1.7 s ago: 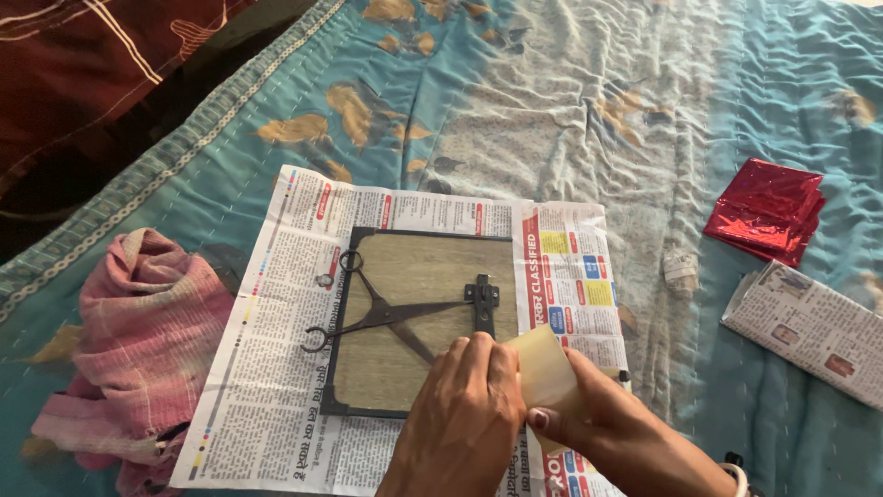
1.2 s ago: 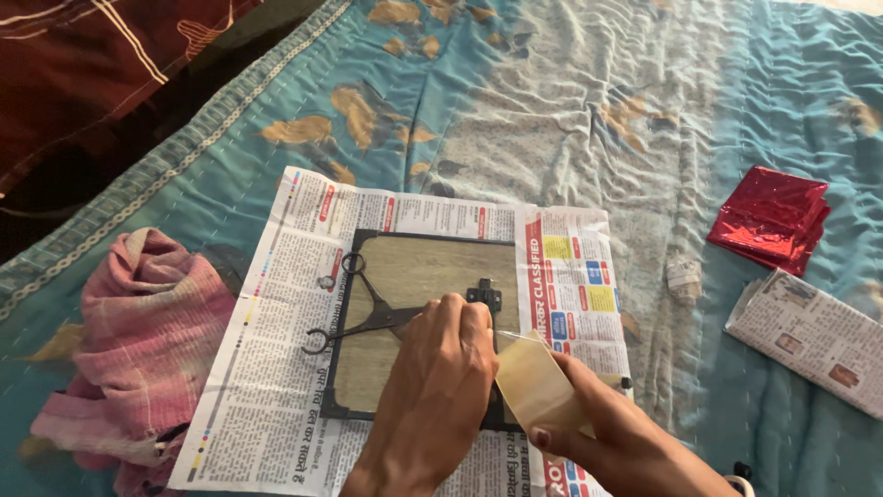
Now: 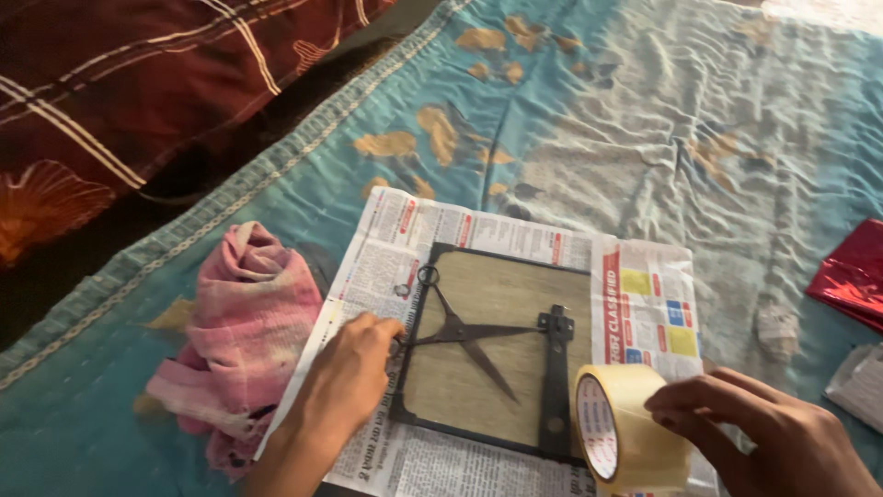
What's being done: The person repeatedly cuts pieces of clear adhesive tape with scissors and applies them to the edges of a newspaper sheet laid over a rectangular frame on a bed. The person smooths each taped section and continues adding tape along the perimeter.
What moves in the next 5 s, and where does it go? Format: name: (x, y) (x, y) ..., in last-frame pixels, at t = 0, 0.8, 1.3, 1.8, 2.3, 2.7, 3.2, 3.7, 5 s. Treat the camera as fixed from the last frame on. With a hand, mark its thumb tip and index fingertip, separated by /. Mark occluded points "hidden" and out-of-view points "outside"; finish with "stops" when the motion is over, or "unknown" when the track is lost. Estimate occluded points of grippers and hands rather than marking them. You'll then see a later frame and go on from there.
black metal scissors: (455, 331) (450, 342) (431, 341) (504, 406) (537, 404) (540, 412) (568, 424) (483, 338) (451, 327)
roll of clear tape: (632, 428) (638, 426) (632, 417) (624, 440) (626, 436) (608, 426) (606, 431) outside outside
piece of clear tape: hidden hidden hidden hidden hidden hidden hidden (666, 431) (621, 460)
left hand: (372, 355)/(397, 332) (391, 327)/(394, 330) (359, 392)/(334, 374) (401, 438)/(375, 399) (435, 423)/(385, 407) (435, 426)/(393, 428) (463, 451)/(414, 439) (422, 387)/(391, 397) (622, 457)/(619, 468)
right hand: (674, 421)/(665, 406) (682, 411)/(672, 394) (672, 390)/(671, 377) (664, 404)/(658, 390) (647, 412)/(643, 397) (637, 412)/(633, 398) (631, 399)/(625, 387) (719, 410)/(677, 432) (633, 472)/(614, 495)

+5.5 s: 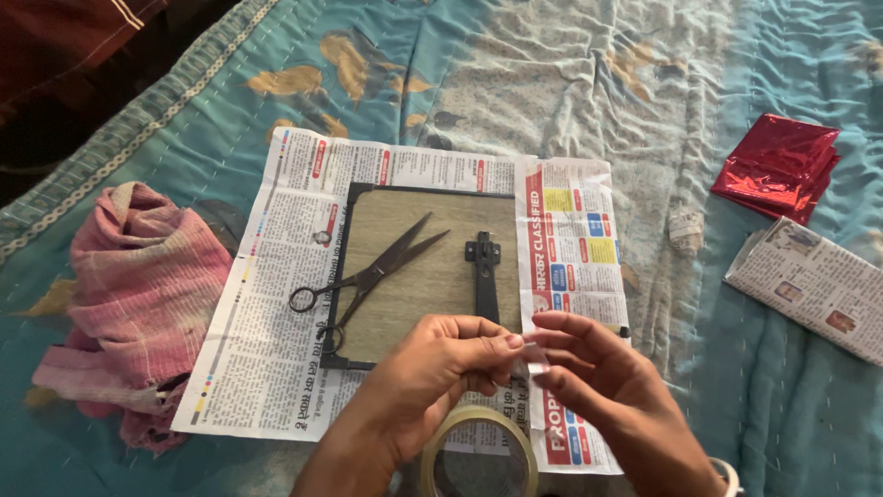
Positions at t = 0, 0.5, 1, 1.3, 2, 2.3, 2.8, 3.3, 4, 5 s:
piece of clear tape: (534, 355) (477, 304) (540, 335) hidden hidden hidden hidden hidden hidden hidden
left hand: (516, 340)/(521, 351) (465, 296)/(468, 307) (520, 323)/(539, 316) (529, 350)/(542, 343) (496, 378)/(509, 386) (506, 368)/(496, 366) (480, 352)/(486, 358) (473, 333)/(502, 342) (464, 389)/(459, 403) (452, 275)/(425, 229)
right hand: (551, 378)/(538, 331) (573, 356)/(587, 299) (534, 380)/(545, 325) (528, 384)/(548, 321) (527, 384)/(547, 320) (526, 385)/(547, 320) (525, 388)/(546, 321) (524, 390)/(544, 323) (518, 405)/(534, 332) (508, 306)/(534, 254)

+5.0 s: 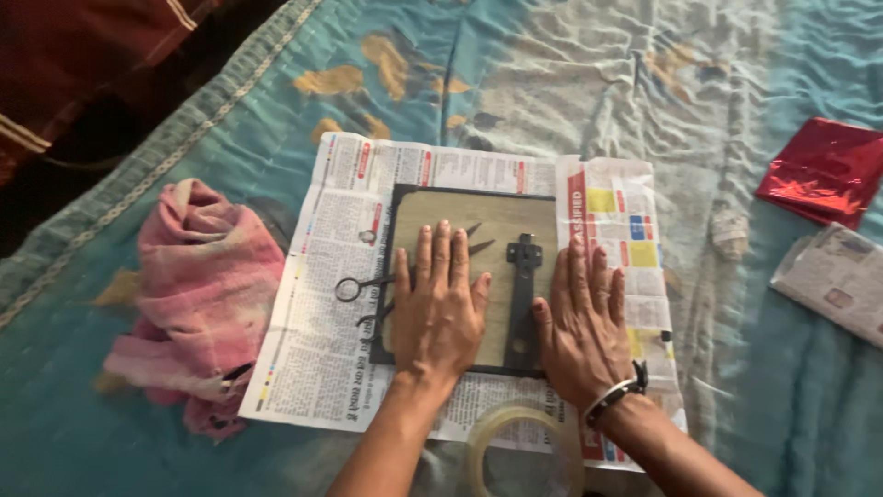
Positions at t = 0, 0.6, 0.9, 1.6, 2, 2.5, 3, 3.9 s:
left hand: (487, 274)/(460, 229) (483, 274)/(457, 230) (480, 279)/(455, 236) (478, 284)/(451, 239) (480, 285)/(453, 239) (477, 285)/(454, 239) (462, 280)/(444, 244) (450, 289)/(446, 249)
right hand: (543, 305)/(569, 253) (535, 338)/(559, 285) (610, 262)/(633, 214) (537, 268)/(566, 216) (540, 266)/(568, 219) (575, 257)/(603, 203) (568, 325)/(588, 267) (572, 347)/(583, 290)

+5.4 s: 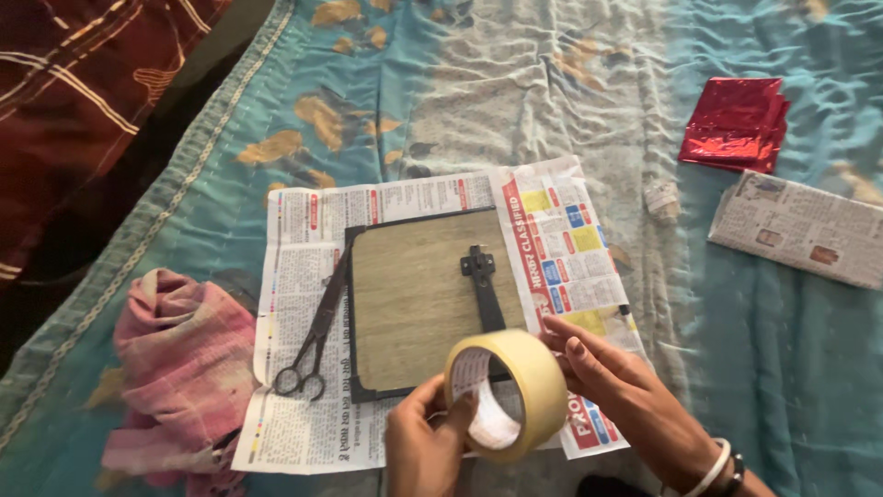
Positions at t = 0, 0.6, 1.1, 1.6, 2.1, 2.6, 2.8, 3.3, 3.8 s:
black metal scissors: (324, 318) (324, 318) (324, 318) (324, 318) (324, 318) (330, 313) (333, 313) (352, 313) (416, 343)
roll of clear tape: (505, 395) (529, 369) (521, 362) (543, 299) (538, 359) (550, 326) (557, 312) stops
left hand: (473, 391)/(472, 377) (508, 367)/(493, 335) (496, 364)/(495, 359) (551, 342)/(549, 321) (385, 314)/(366, 295) (315, 373)/(298, 379) (334, 369)/(311, 383) (379, 350)/(355, 389) (350, 392)/(341, 339)
right hand: (579, 351)/(537, 332) (544, 403)/(524, 346) (528, 389)/(517, 341) (557, 360)/(573, 261) (543, 317)/(536, 306) (565, 293)/(558, 281) (571, 294)/(564, 283) stops

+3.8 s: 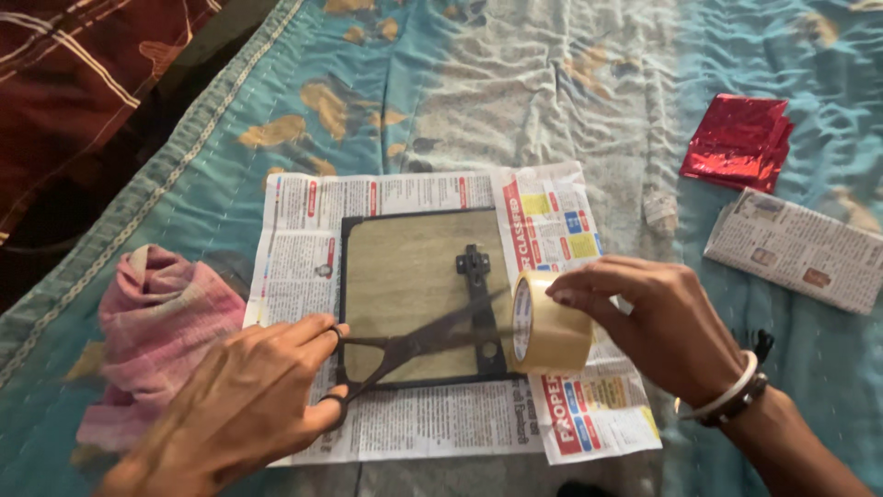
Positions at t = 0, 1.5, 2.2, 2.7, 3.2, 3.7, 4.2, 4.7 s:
black metal scissors: (407, 347) (454, 356) (456, 362) (336, 283) stops
roll of clear tape: (552, 323) (529, 350) (547, 358) (615, 449) (660, 417) (383, 343) (327, 315) (327, 315)
piece of clear tape: hidden hidden (536, 288) (566, 304) (622, 265) (618, 263) (533, 341) (528, 360)
left hand: (336, 393)/(330, 338) (362, 401)/(333, 393) (359, 406)/(334, 407) (305, 342)/(280, 334) (654, 436)/(599, 358) (349, 352)/(338, 308) (470, 324)/(452, 292) (525, 340)/(529, 335)
right hand: (567, 299)/(559, 291) (528, 343)/(521, 336) (559, 277)/(544, 275) (587, 291)/(569, 307) (652, 261)/(632, 263) (654, 271)/(623, 252) (547, 336)/(525, 321) (533, 366)/(511, 359)

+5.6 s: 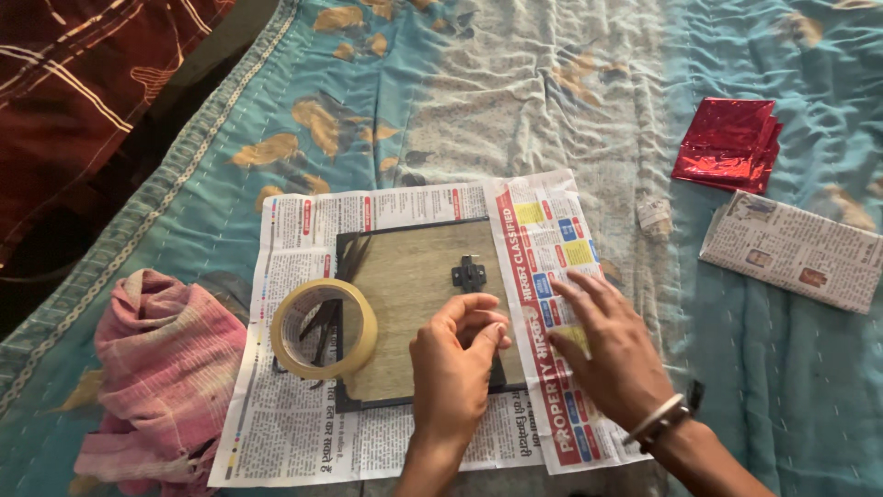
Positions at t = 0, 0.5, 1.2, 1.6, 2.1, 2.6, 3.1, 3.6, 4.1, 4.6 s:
left hand: (499, 321)/(500, 305) (498, 328)/(493, 309) (494, 328)/(490, 305) (492, 320)/(491, 303) (479, 319)/(477, 296) (461, 300)/(459, 290) (493, 346)/(447, 304) (495, 332)/(450, 294) stops
right hand: (549, 337)/(561, 282) (537, 350)/(552, 289) (541, 363)/(520, 318) (541, 361)/(519, 315) (545, 366)/(508, 315) (546, 370)/(495, 318) (548, 369)/(494, 316) (509, 370)/(483, 305) (507, 375)/(506, 313) (494, 407)/(486, 348)

